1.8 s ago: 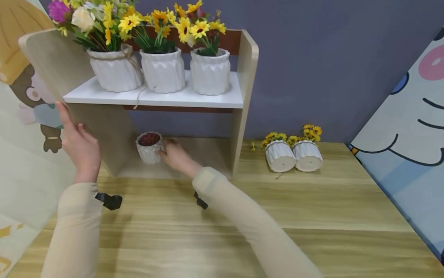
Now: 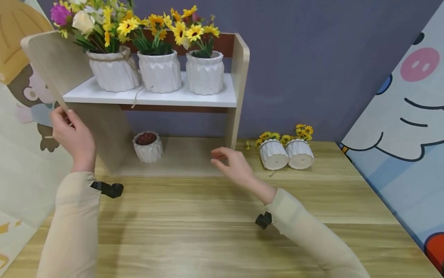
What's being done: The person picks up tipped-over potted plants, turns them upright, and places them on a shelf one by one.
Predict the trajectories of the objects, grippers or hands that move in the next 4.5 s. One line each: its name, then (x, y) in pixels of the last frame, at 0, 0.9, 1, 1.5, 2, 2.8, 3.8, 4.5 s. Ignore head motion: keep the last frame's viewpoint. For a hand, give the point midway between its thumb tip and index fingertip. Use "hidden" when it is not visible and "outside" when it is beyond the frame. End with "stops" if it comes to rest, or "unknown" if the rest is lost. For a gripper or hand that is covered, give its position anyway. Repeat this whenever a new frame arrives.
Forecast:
white ribbed pot with a few yellow daisies: (273, 153) (273, 153) (273, 153) (269, 153) (269, 153) (268, 155) (269, 158) (272, 162)
right hand: (212, 157) (264, 143) (265, 143) (268, 147) (268, 147) (266, 150) (273, 160) (279, 167)

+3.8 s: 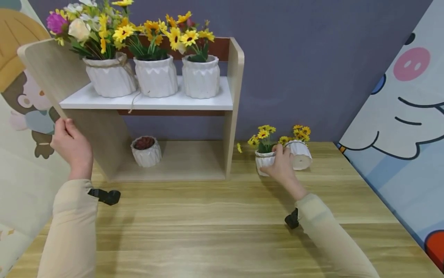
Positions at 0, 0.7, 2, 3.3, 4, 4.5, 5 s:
white ribbed pot with a few yellow daisies: (266, 159) (269, 163) (271, 165) (262, 180) (236, 197) (214, 197) (199, 187)
right hand: (271, 161) (277, 168) (275, 159) (265, 173) (239, 188) (214, 190) (200, 180)

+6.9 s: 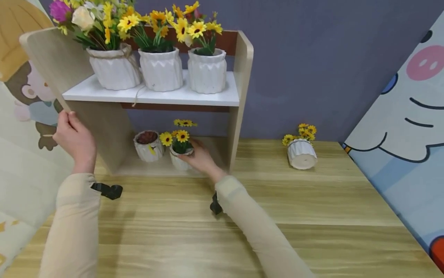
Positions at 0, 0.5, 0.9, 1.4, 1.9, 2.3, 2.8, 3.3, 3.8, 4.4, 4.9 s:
white ribbed pot with a few yellow daisies: (181, 155) (174, 149) stops
right hand: (184, 146) (177, 140) (174, 138) (173, 138) (177, 143) (192, 146) (198, 152) (215, 169) (254, 164) (292, 150) (300, 144)

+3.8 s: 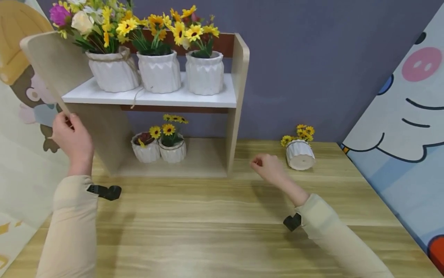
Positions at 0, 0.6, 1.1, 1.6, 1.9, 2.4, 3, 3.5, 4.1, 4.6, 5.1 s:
white ribbed pot with dense yellow and orange daisies: (300, 153) (300, 153) (296, 150) (296, 150) (294, 150) (298, 153) (302, 154) (291, 155) (296, 160) stops
right hand: (252, 165) (290, 150) (298, 144) (293, 147) (293, 148) (301, 150) (307, 154) (297, 155) (305, 163) (307, 166) (305, 158)

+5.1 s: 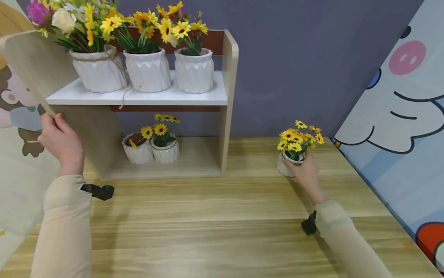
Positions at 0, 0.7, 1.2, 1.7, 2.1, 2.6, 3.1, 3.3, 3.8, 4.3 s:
white ribbed pot with dense yellow and orange daisies: (290, 159) (289, 160) (277, 167) (261, 177) (249, 183) (226, 192) (200, 184) (196, 177) (192, 165) (193, 157)
right hand: (298, 154) (295, 154) (281, 159) (262, 169) (249, 176) (225, 189) (201, 182) (197, 175) (193, 160) (194, 149)

